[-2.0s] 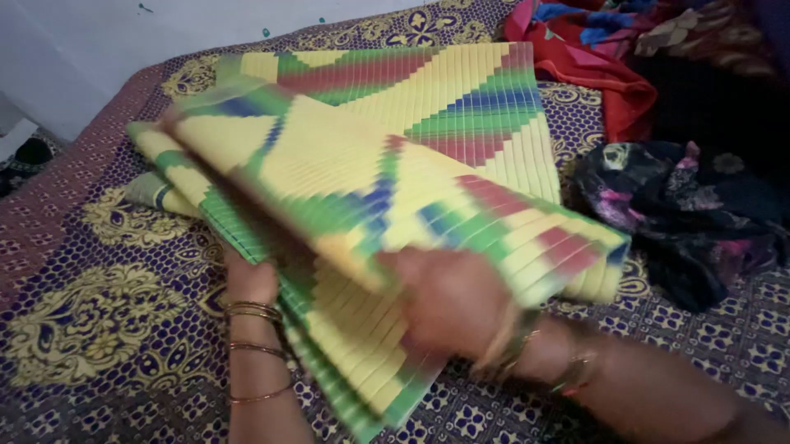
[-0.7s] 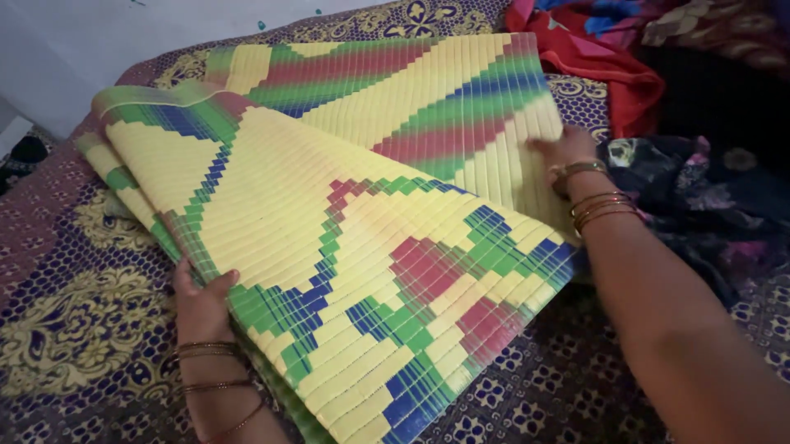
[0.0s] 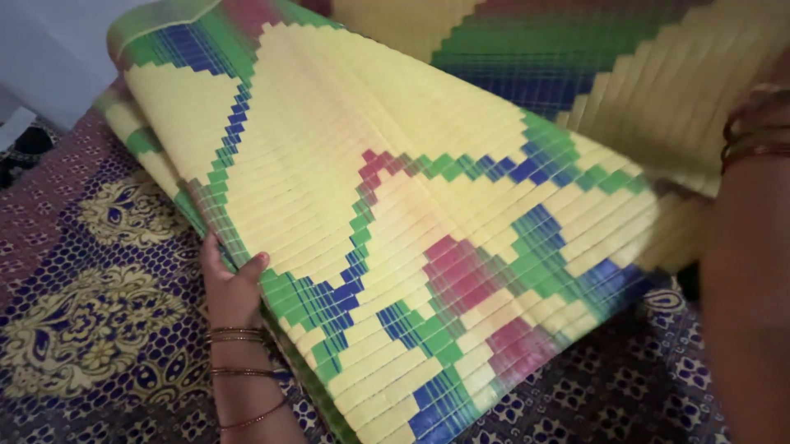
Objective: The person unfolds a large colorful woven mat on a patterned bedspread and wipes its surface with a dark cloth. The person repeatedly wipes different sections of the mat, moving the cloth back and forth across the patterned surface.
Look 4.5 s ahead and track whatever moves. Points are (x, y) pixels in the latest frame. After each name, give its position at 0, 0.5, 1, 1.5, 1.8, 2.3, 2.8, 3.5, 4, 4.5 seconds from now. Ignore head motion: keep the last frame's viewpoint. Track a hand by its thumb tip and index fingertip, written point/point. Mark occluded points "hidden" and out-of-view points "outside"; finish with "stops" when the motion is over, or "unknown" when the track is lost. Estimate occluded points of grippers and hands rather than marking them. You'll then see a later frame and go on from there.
colorful woven mat: (413, 185) (427, 173) (419, 171) (397, 175) (390, 175) (391, 192) (395, 193) (389, 191) (381, 191) (346, 211)
left hand: (264, 258)/(220, 225) (255, 264)/(220, 235) (255, 264)/(219, 236) (260, 260)/(215, 229) (234, 238)/(221, 227) (262, 250)/(222, 245) (264, 252)/(228, 240) (258, 255)/(232, 237) (260, 254)/(233, 237) (230, 234)/(235, 225)

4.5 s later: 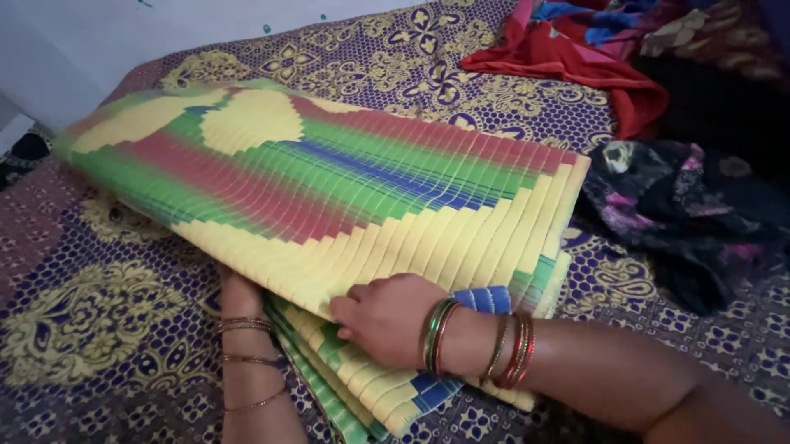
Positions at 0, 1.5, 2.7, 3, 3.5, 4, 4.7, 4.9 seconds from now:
colorful woven mat: (352, 216) (314, 225) (338, 247) (334, 249) (335, 246) (335, 251) (342, 252) (339, 257)
left hand: (235, 228)/(240, 220) (257, 249)/(248, 245) (259, 252)/(250, 243) (253, 252)/(244, 243) (249, 252)/(238, 240) (248, 253)/(240, 240) (240, 256)/(239, 239) (216, 255)/(238, 238)
right hand: (344, 329)/(350, 312) (441, 284)/(410, 264) (432, 232)/(458, 205) (431, 245)/(450, 211) (428, 246)/(444, 192) (422, 251)/(427, 199) (421, 265)/(417, 211) (411, 268)/(403, 198)

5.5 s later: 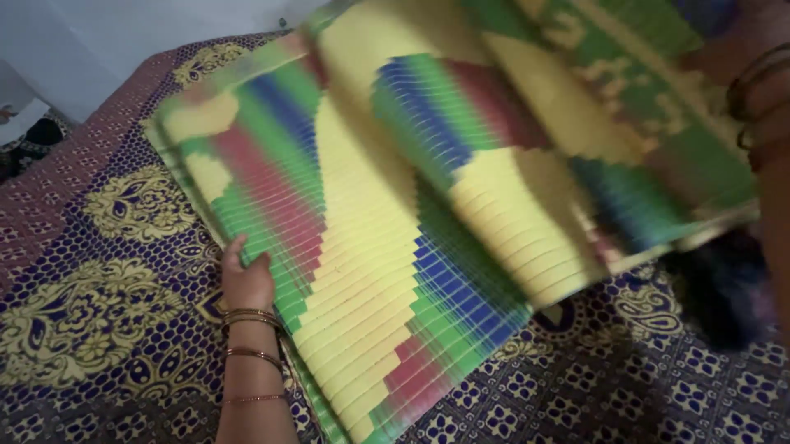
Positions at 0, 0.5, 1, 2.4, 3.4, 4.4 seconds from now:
colorful woven mat: (426, 191) (441, 200) (448, 199) (470, 196) (481, 201) (465, 158)
dark floral cloth: (718, 287) (718, 287) (718, 287) (718, 287) (720, 308) (327, 316)
left hand: (265, 250)/(243, 232) (279, 248)/(263, 234) (264, 264)/(255, 242) (304, 271)/(275, 245) (302, 271)/(281, 245) (291, 267)/(266, 237)
right hand: (661, 59)/outside (531, 160)/(526, 103) (618, 164)/(574, 124) (636, 192)/(627, 149) (726, 301)/(719, 274) (413, 217)/(399, 177)

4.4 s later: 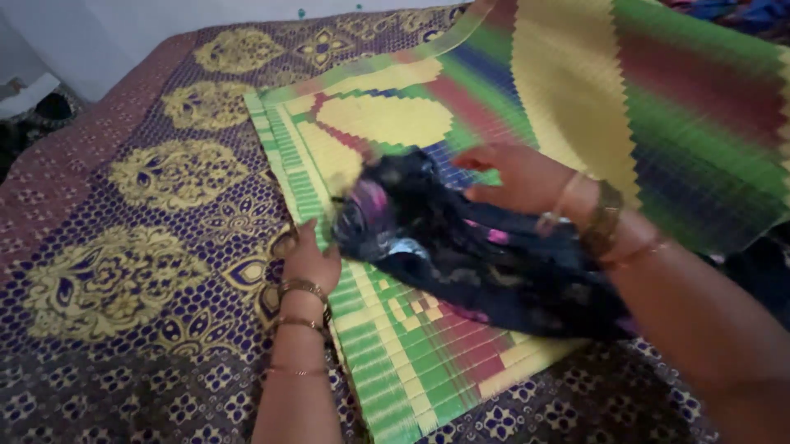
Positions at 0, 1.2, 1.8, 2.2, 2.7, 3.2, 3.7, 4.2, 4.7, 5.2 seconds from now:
colorful woven mat: (506, 148) (492, 184) (489, 192) (492, 194) (497, 190) (490, 189) (490, 175) (493, 170) stops
dark floral cloth: (475, 253) (500, 249) (505, 271) (510, 300) (552, 300) (609, 292) (601, 270) (530, 249) (516, 251) (505, 251)
left hand: (333, 247)/(308, 218) (311, 251)/(311, 238) (321, 241)/(314, 237) (335, 251)/(312, 232) (337, 250)/(313, 230) (334, 250)/(308, 229) (335, 252)/(306, 229) (339, 258)/(306, 224) (321, 256)/(304, 219) (316, 261)/(301, 219)
right hand: (467, 198)/(453, 161) (365, 269)/(340, 242) (390, 335)/(361, 310) (422, 417)/(380, 377) (467, 426)/(423, 382) (539, 354)/(520, 305) (507, 336)/(499, 290) (404, 295)/(396, 258) (388, 281)/(375, 247) (371, 259)/(353, 240)

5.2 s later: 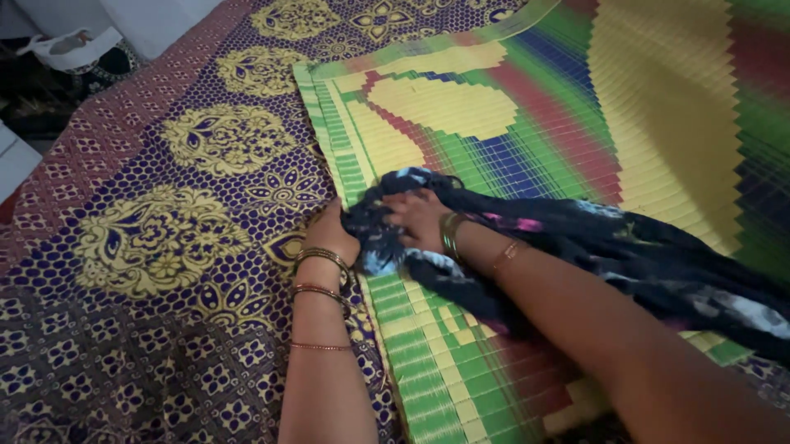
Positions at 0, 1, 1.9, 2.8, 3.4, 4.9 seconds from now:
colorful woven mat: (549, 160) (542, 157) (523, 180) (538, 159) (539, 169) (523, 153)
dark floral cloth: (555, 247) (552, 240) (632, 252) (611, 281) (624, 268) (518, 224)
left hand: (348, 239)/(336, 195) (341, 245)/(345, 204) (336, 245)/(345, 209) (359, 221)/(339, 193) (367, 226)/(336, 197) (363, 238)/(331, 205)
right hand: (404, 242)/(386, 221) (407, 182)/(417, 159) (512, 182)/(533, 163) (518, 203)/(510, 183) (453, 268)/(442, 230) (367, 196)/(339, 181)

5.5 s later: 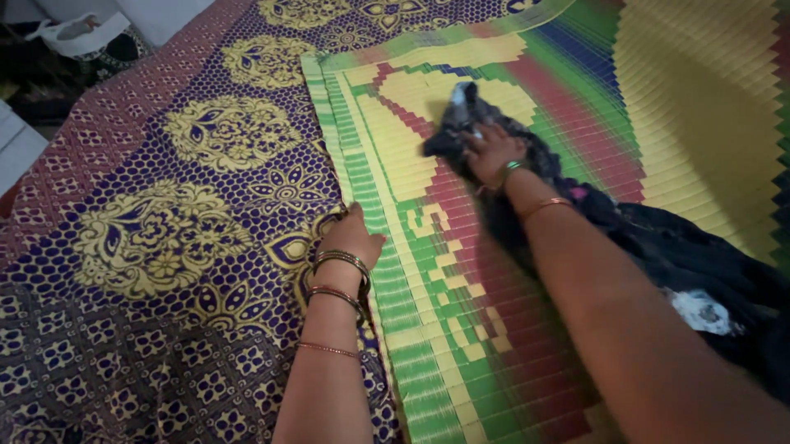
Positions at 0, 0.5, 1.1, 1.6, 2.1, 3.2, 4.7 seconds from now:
colorful woven mat: (562, 154) (544, 176) (562, 178) (578, 166) (578, 176) (556, 187) (572, 180)
dark floral cloth: (592, 228) (660, 226) (725, 253) (702, 273) (690, 268) (668, 289) (724, 282)
left hand: (381, 237)/(350, 202) (381, 238)/(351, 202) (383, 219)/(359, 221) (369, 215)/(359, 224) (371, 217)/(351, 203) (362, 222)/(362, 194) (388, 213)/(355, 177)
right hand: (467, 155)/(463, 133) (559, 163)/(563, 140) (604, 201)/(617, 172) (579, 213)/(571, 185) (546, 222)/(541, 196) (606, 305)/(608, 312) (591, 276)/(587, 255)

